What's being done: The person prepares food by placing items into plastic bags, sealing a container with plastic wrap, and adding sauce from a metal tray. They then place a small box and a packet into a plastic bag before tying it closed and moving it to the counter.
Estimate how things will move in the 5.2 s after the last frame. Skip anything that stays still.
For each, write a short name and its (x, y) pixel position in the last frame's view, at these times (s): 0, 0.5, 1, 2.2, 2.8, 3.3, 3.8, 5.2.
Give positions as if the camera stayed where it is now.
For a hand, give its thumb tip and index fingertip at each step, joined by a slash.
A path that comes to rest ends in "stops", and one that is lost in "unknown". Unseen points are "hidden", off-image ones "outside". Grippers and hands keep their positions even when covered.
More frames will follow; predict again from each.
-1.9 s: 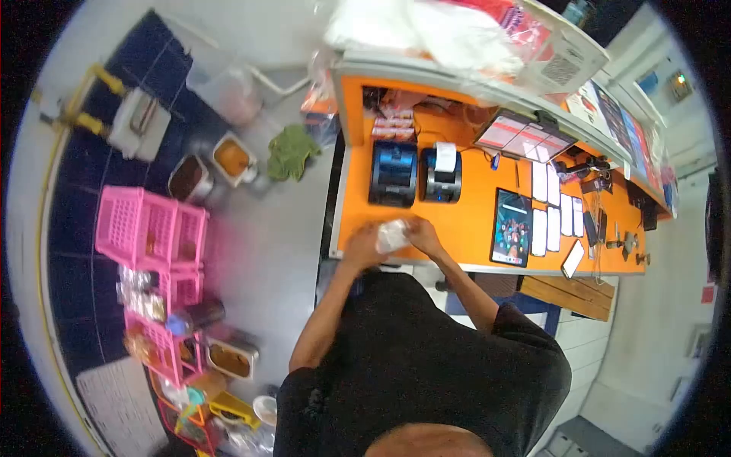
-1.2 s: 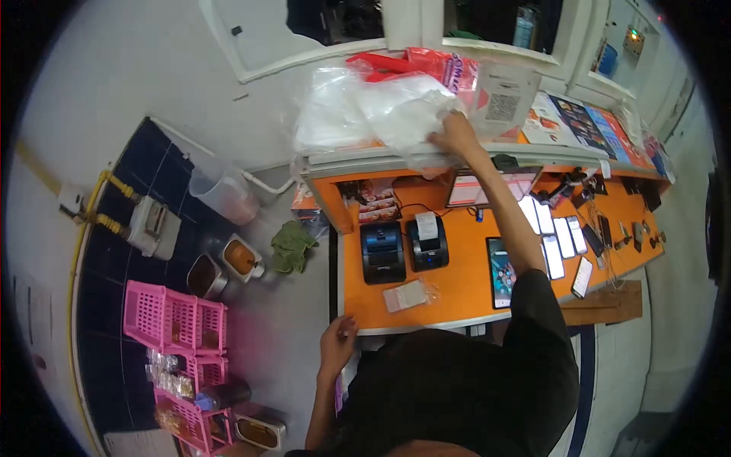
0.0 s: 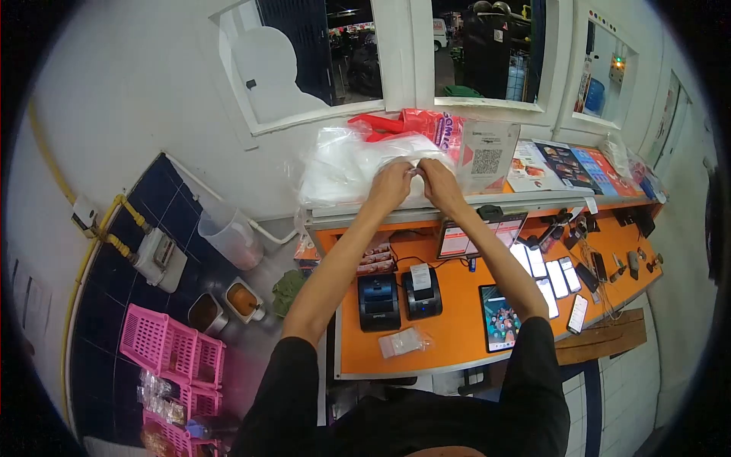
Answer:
clear plastic bag: (416, 169) (414, 177) (352, 319) (351, 392) (357, 383) (372, 366) (358, 359) outside
left hand: (410, 172)/(410, 170) (391, 172)/(395, 171) (386, 365)/(390, 355) (363, 392)/(360, 390) (329, 379)/(331, 381) (344, 373)/(361, 367) (337, 374)/(347, 375) outside
right hand: (422, 175)/(422, 168) (428, 174)/(432, 166) (367, 315)/(366, 302) (335, 376)/(333, 374) (349, 358)/(343, 353) (363, 335)/(358, 343) (373, 334)/(383, 317) outside

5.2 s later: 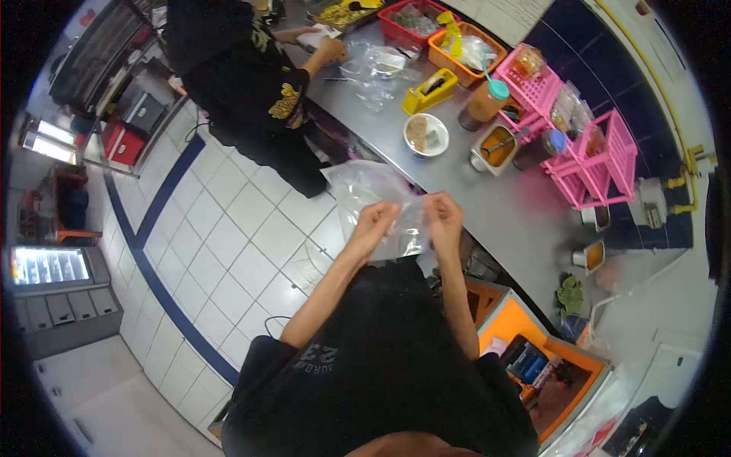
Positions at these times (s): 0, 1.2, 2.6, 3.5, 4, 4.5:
clear plastic bag: (379, 208) (417, 261) (532, 253) (503, 212) (532, 234) (552, 199)
small white and green box: hidden (435, 119) (479, 127) (432, 90) (399, 112) (414, 104)
left hand: (395, 209)/(399, 220) (407, 246)/(411, 241) (490, 106)/(489, 96) (452, 97)/(429, 68) (415, 109)/(385, 98) (431, 110)/(419, 109)
right hand: (424, 201)/(423, 208) (446, 269)/(449, 260) (567, 239)/(559, 242) (518, 189)/(510, 192) (571, 218)/(561, 219) (606, 213)/(594, 209)

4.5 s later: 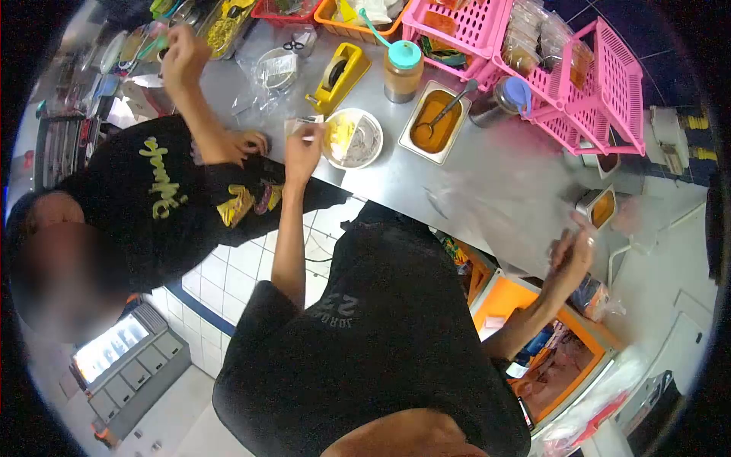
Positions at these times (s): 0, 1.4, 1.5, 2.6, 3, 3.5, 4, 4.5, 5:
clear plastic bag: (503, 211) (515, 294) (515, 295) (516, 236) (511, 228) (513, 237) (499, 226) (485, 214) (491, 226)
white bowl of brown and green food: hidden (393, 157) (396, 169) (375, 135) stops
metal tray of orange sauce: (434, 121) (434, 121) (434, 121) (456, 127) (443, 121) (435, 119) (438, 121) (434, 131) (434, 131)
left hand: (324, 127)/(316, 126) (372, 174)/(371, 168) (374, 188)/(375, 184) (476, 144)/(446, 109) (469, 138)/(450, 111) (427, 134)/(417, 112) (426, 134)/(415, 110) (475, 100)/(469, 87) (471, 106)/(461, 89)
right hand: (587, 230)/(572, 215) (565, 282)/(555, 271) (565, 283)/(555, 272) (557, 185)/(555, 183) (539, 182)/(538, 180) (544, 195)/(543, 193) (529, 175)/(528, 173) (501, 153)/(502, 151) (517, 179)/(514, 178)

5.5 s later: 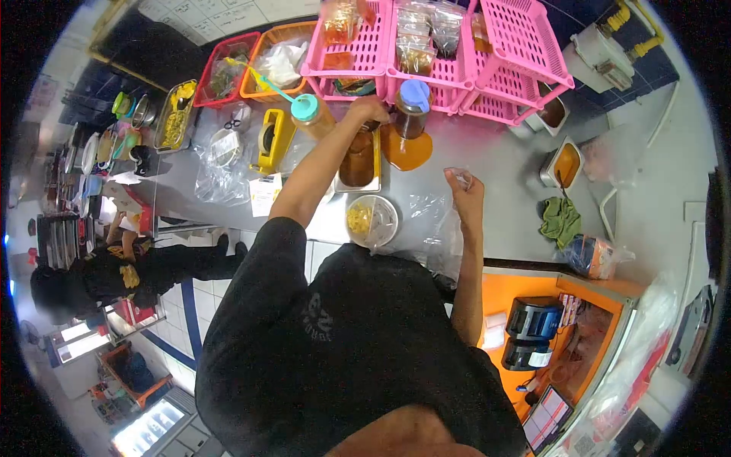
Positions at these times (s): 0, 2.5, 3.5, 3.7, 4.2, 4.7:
clear plastic bag: (434, 228) (485, 268) (451, 239) (440, 249) (429, 262) (415, 268)
white bowl of rice and yellow egg: (371, 221) (441, 252) (420, 213) stops
metal sauce ladle: (363, 133) hidden (348, 131) stops
left hand: (388, 123)/(377, 111) (420, 255)/(414, 251) (378, 261)/(390, 244) (283, 204)/(285, 194) (292, 179)/(289, 174) (307, 198)/(305, 189)
right hand: (447, 173)/(446, 173) (486, 238)/(480, 232) (504, 208)/(490, 206) (492, 218)/(486, 221) (472, 233)/(484, 235) (314, 214)/(322, 212)

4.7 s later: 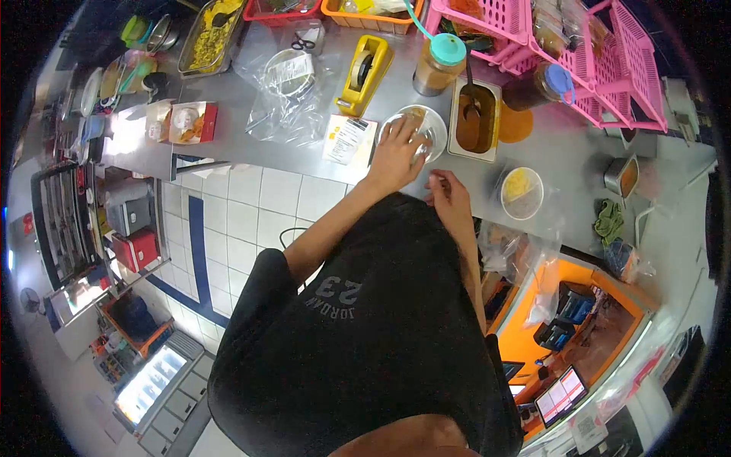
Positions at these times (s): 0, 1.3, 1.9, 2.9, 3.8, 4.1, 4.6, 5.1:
white bowl of brown and green food: (415, 134) (415, 162) (407, 173) (351, 155) (349, 140) (349, 135) (348, 151) (335, 161)
left hand: (422, 154)/(422, 144) (422, 142)/(420, 128) (409, 155)/(407, 136) (345, 89)/(345, 94) (335, 195)/(331, 201) (337, 180)/(332, 184) (330, 171)/(332, 167) (343, 111)/(346, 117)
right hand: (433, 177)/(435, 174) (439, 156)/(438, 154) (420, 147)/(422, 147) (366, 132)/(369, 135) (369, 120)/(374, 124) (372, 119)/(373, 125) (368, 134)/(369, 138) (356, 142)/(358, 150)

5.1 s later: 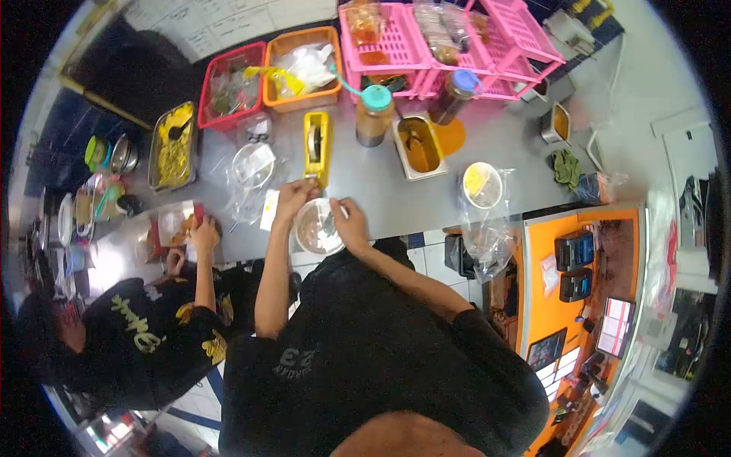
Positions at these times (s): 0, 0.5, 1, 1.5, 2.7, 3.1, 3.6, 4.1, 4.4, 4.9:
clear plastic bag: (489, 238) (489, 238) (489, 238) (489, 238) (505, 215) (529, 207) (531, 203) (556, 191) (551, 189) (537, 170)
white bowl of rice and yellow egg: (481, 185) (481, 185) (481, 185) (481, 185) (481, 185) (481, 185) hidden hidden hidden (505, 185)
white bowl of brown and green food: (321, 226) (331, 225) (430, 252) (549, 251) (532, 249) (533, 246) (523, 187) (549, 192) (549, 192) (529, 164)
left hand: (312, 181)/(316, 186) (314, 190)/(315, 193) (406, 209)/(411, 215) (519, 252)/(509, 218) (503, 244)/(501, 244) (510, 232)/(507, 233) (508, 182)/(489, 176) (505, 225)/(482, 224) (520, 211)/(519, 204) (496, 180)/(497, 169)
right hand: (333, 201)/(337, 208) (339, 202)/(343, 206) (428, 234)/(427, 226) (542, 238)/(536, 237) (514, 233)/(510, 230) (541, 207)/(536, 213) (555, 191)/(549, 189) (588, 178)/(586, 164) (560, 202)/(564, 174) (563, 180)/(570, 177)

